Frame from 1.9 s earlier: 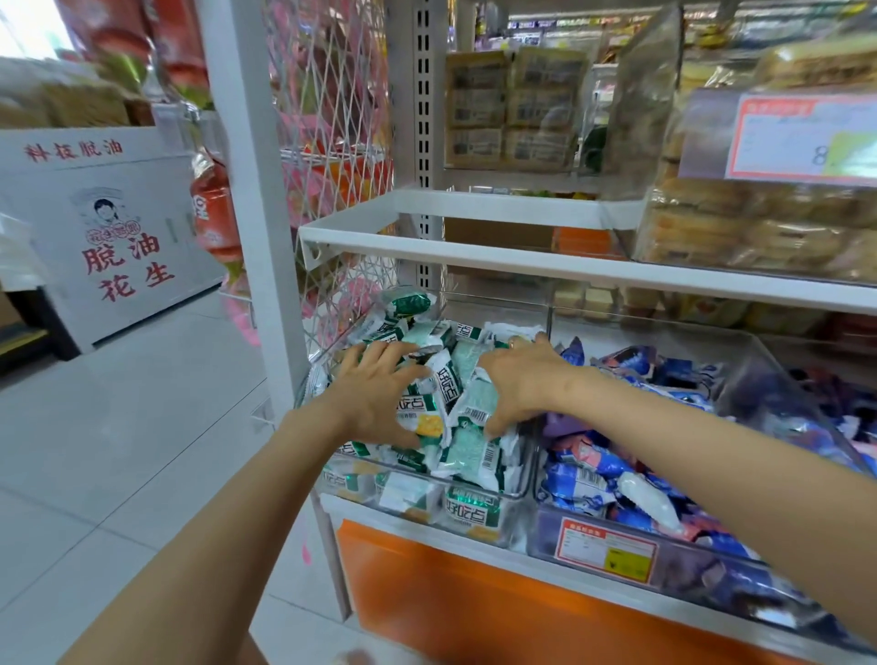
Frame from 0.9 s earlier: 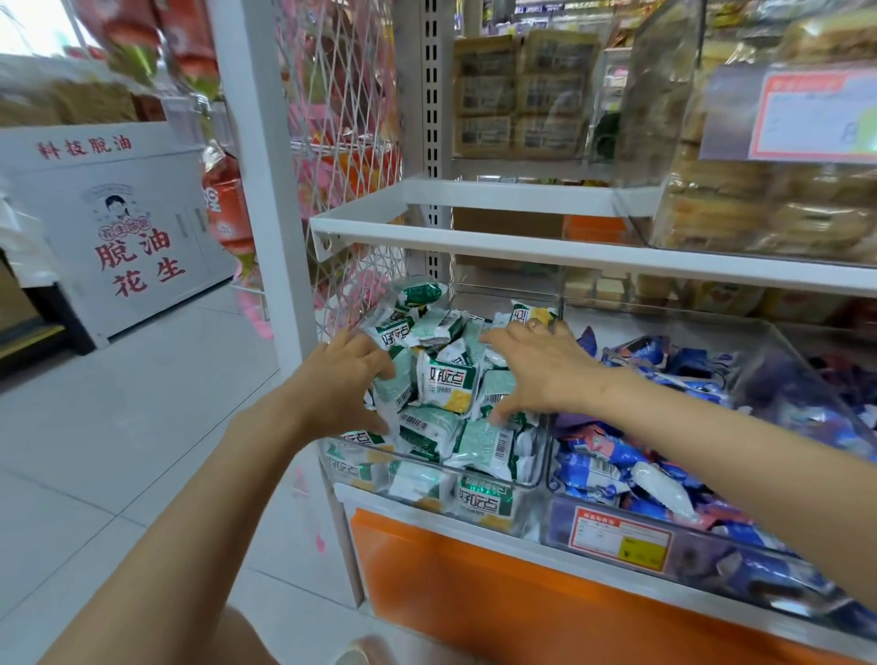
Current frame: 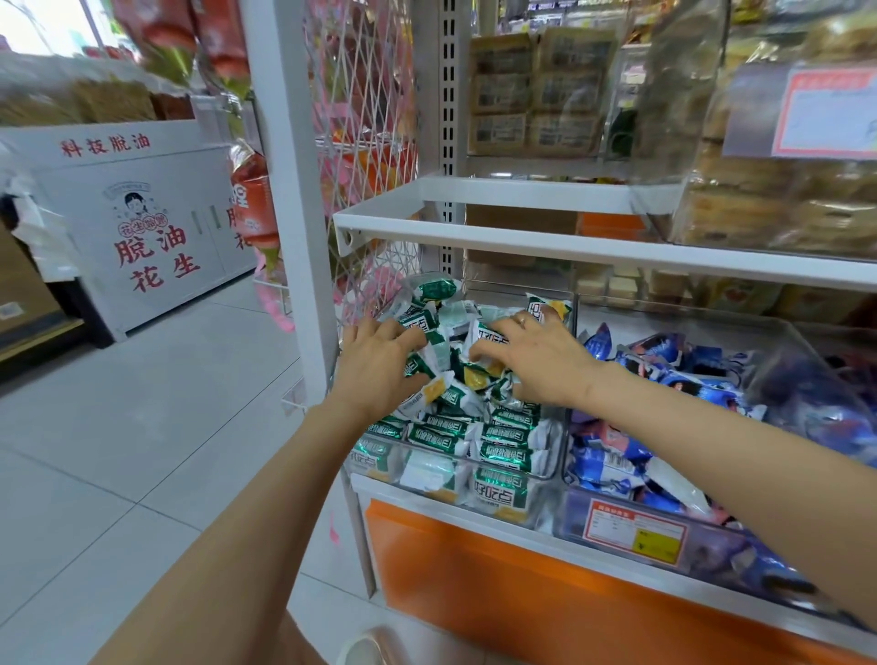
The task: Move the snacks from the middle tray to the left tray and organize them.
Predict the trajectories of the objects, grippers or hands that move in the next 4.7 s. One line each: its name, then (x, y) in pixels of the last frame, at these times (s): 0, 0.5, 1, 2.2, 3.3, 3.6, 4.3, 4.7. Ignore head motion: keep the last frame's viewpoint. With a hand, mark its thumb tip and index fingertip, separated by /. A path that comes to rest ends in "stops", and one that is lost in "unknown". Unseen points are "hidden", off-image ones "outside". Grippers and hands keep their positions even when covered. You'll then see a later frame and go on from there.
green and white cracker packet: (482, 346) (483, 339) (477, 360) (458, 389) (447, 424) (505, 431) (513, 444) (513, 444)
green and white cracker packet: hidden hidden hidden hidden (409, 361) (432, 384) (438, 428) (438, 428)
left hand: (431, 369)/(422, 336) (447, 359)/(436, 333) (440, 362)/(428, 336) (457, 378)/(451, 364) (412, 345)/(400, 322) (441, 366)/(436, 341) (362, 352)/(364, 340) (314, 369)/(313, 366)
right hand: (514, 376)/(467, 345) (502, 371)/(473, 340) (495, 370)/(453, 368) (519, 379)/(494, 359) (452, 441)/(434, 395) (519, 453)/(514, 416) (442, 398)/(431, 381) (359, 412)/(364, 379)

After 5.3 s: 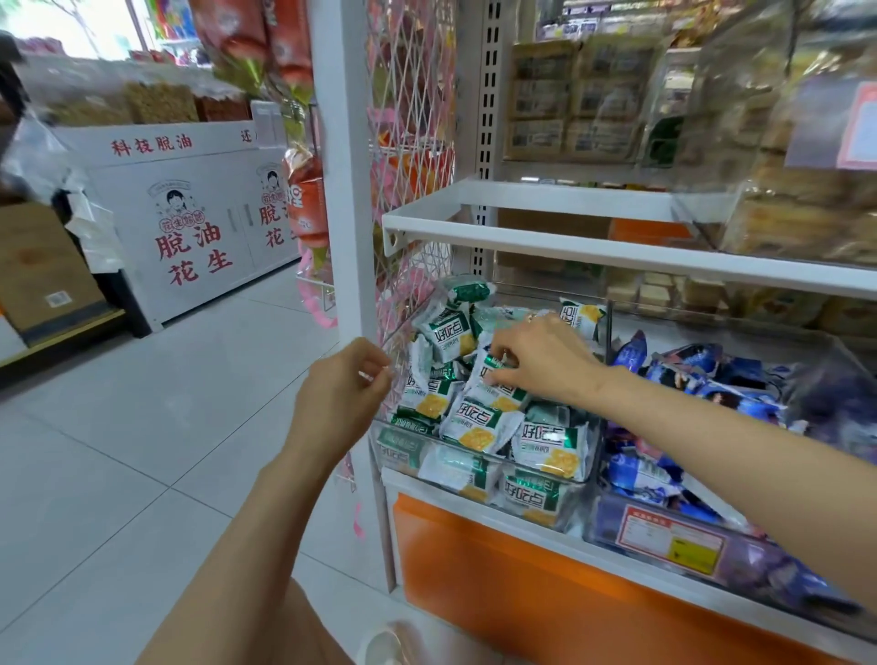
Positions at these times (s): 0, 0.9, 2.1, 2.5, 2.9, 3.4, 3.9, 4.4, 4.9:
pale green cracker packet: hidden hidden hidden hidden hidden hidden hidden (526, 319) (576, 246)
left hand: (389, 365)/(389, 365) (483, 424)/(449, 383) (567, 395)/(576, 395) (517, 353)/(526, 357) (533, 388)/(530, 317) (536, 402)/(552, 351) (500, 347)/(523, 332) (499, 350)/(481, 298) (472, 328)/(441, 281)
right hand: (478, 373)/(494, 352) (575, 377)/(562, 367) (596, 402)/(585, 401) (700, 384)/(682, 381) (747, 408)/(730, 403) (694, 390)/(676, 386) (577, 337)/(527, 319) (518, 330)/(520, 320) (553, 273)/(567, 254)

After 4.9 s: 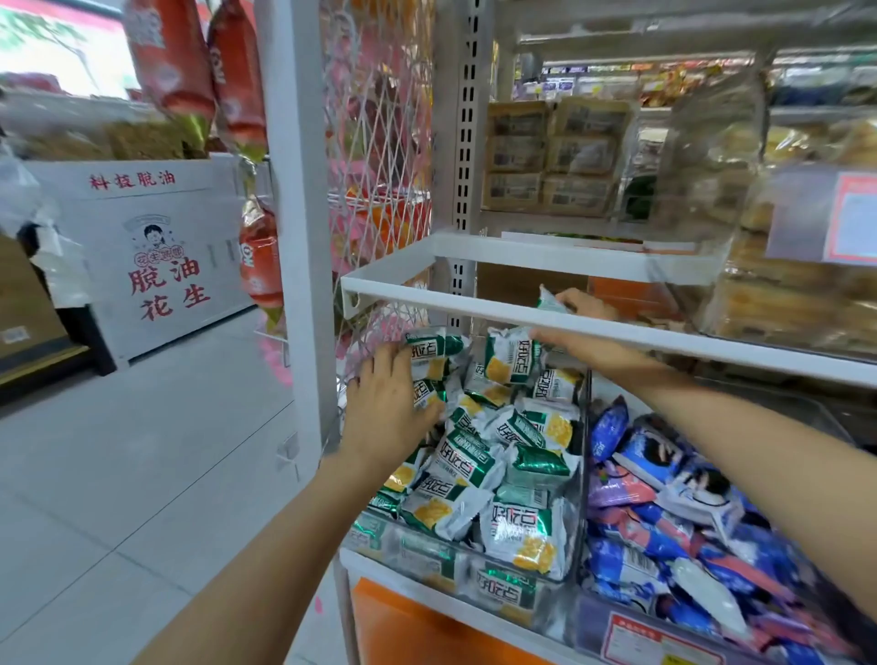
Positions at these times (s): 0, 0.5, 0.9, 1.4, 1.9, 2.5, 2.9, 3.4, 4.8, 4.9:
green and white cracker packet: (510, 357) (545, 426) (527, 481) (520, 468) (499, 501) stops
pale green cracker packet: (552, 304) (577, 358) (554, 410) (601, 394) (553, 452) (535, 474) stops
green and white cracker packet: hidden (491, 385) (491, 385) (491, 385) (491, 385) (491, 385) (491, 385) (481, 353) (482, 338) (489, 344)
left hand: (442, 391)/(410, 340) (395, 407)/(385, 383) (349, 459)/(354, 433) (509, 441)/(499, 403) (490, 467)/(463, 447) (475, 398)/(472, 381) (471, 432)/(470, 389) (479, 366)/(468, 321) (494, 349)/(459, 318) (500, 355)/(465, 325)
right hand: (529, 332)/(543, 311) (546, 391)/(547, 367) (530, 438)/(557, 391) (584, 397)/(620, 362) (555, 457)/(569, 421) (554, 485)/(533, 466) (558, 495)/(533, 461) (558, 495)/(533, 462) (558, 489)/(530, 456) (558, 489)/(531, 454)

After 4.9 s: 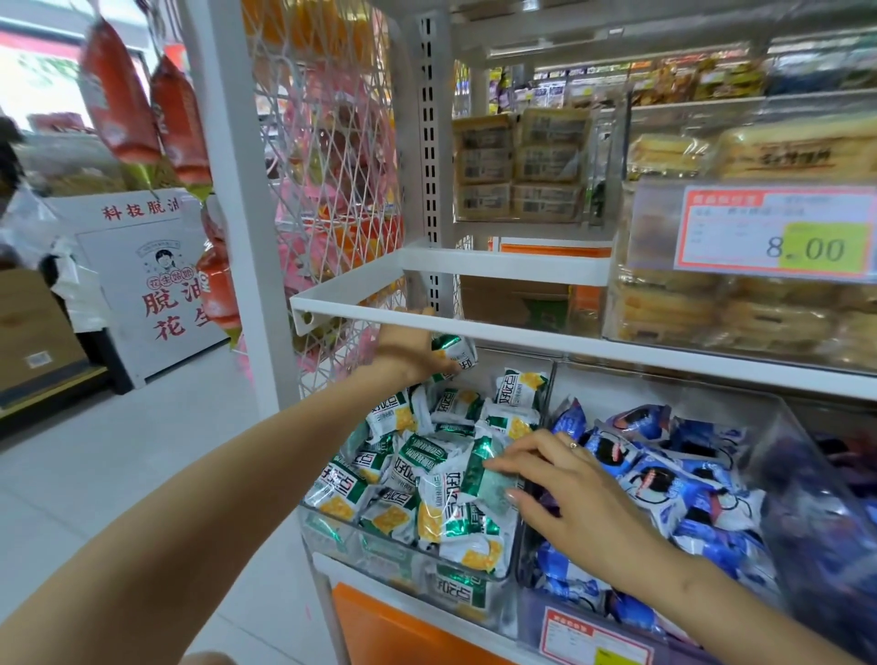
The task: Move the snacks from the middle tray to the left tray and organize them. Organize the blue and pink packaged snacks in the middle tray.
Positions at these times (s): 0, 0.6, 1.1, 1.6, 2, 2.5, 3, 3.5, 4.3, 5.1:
green and white cracker packet: (454, 352) (442, 408) (442, 408) hidden hidden hidden hidden hidden hidden hidden
blue cookie packet: (569, 420) (569, 420) (569, 420) (569, 420) (569, 420) (574, 429) (632, 393) (672, 435) hidden hidden
left hand: (465, 363)/(431, 335) (410, 359)/(402, 349) (469, 502)/(449, 442) (415, 408)/(394, 385) (493, 432)/(486, 413) (586, 437)/(586, 389) (640, 402)/(641, 364) (651, 402)/(644, 375) (538, 445)/(535, 437) (576, 441)/(574, 421)
right hand: (501, 491)/(476, 458) (477, 494)/(473, 451) (479, 407)/(470, 400) (608, 454)/(609, 429) (605, 503)/(588, 432) (684, 529)/(680, 482) (761, 448)/(756, 449) (768, 463)/(753, 446) (610, 450)/(589, 424) (679, 411)/(672, 390)

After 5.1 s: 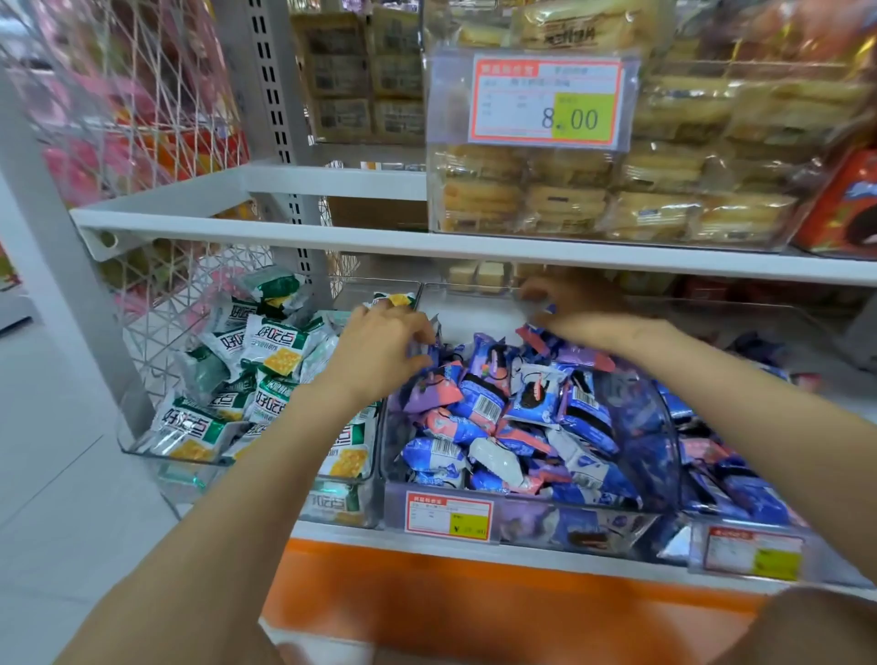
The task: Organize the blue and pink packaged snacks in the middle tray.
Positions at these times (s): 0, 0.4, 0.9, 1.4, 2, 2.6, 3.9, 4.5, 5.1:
pink and purple cookie packet: (432, 394) (442, 377) (544, 331) (593, 351) (665, 374) hidden hidden hidden hidden
blue and pink cookie packet: hidden hidden hidden (497, 342) (602, 355) (577, 313) (669, 344) hidden hidden
blue and pink cookie packet: (480, 403) (480, 403) (480, 403) (480, 403) (480, 403) (480, 403) hidden (477, 397) (588, 334)
left hand: (435, 349)/(434, 332) (407, 325)/(405, 319) (453, 348)/(454, 337) (498, 355)/(470, 313) (640, 322)/(613, 315) (566, 331)/(546, 302) (630, 320)/(629, 284) (477, 417)/(480, 373) (537, 393)/(516, 343)
right hand: (522, 313)/(518, 295) (440, 380)/(447, 351) (538, 344)/(541, 306) (593, 364)/(599, 328) (719, 338)/(725, 323) (602, 325)/(615, 302) (729, 319)/(723, 308) (640, 324)/(625, 320) (589, 338)/(603, 325)

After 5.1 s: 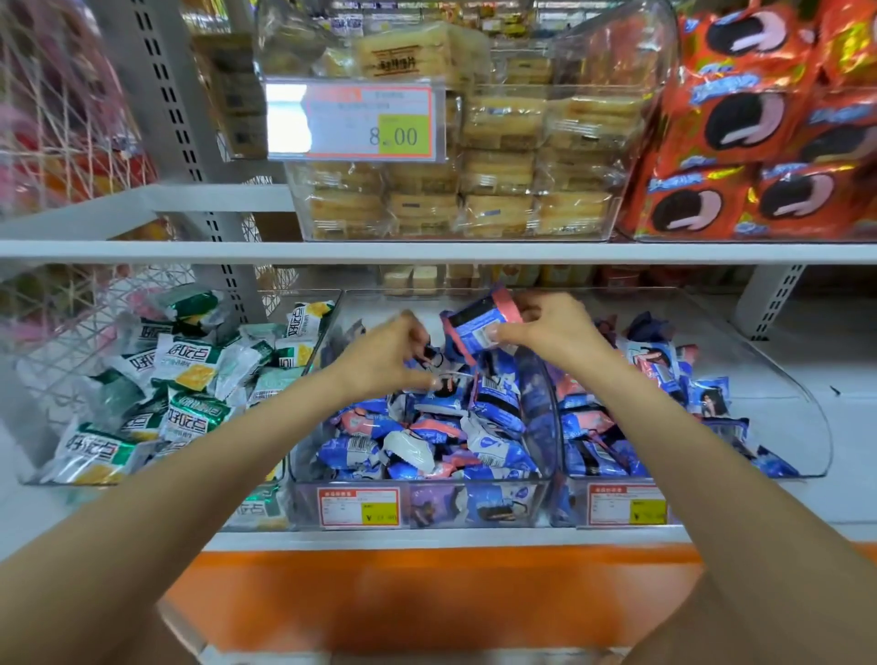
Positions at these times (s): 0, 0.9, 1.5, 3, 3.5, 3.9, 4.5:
blue and pink cookie packet: (481, 325) (653, 348) (644, 388) hidden hidden hidden hidden
blue and pink cookie packet: (437, 429) (588, 339) (595, 427) hidden hidden hidden hidden
left hand: (443, 384)/(425, 340) (559, 336)/(554, 335) (456, 332)/(453, 326) (450, 328)/(446, 313) (370, 404)/(378, 375) (382, 365)/(393, 361) (396, 385)/(387, 353)
right hand: (482, 329)/(499, 316) (657, 325)/(663, 332) (602, 325)/(595, 321) (485, 339)/(491, 322) (493, 352)/(499, 330) (496, 351)/(498, 328) (497, 348)/(501, 323)

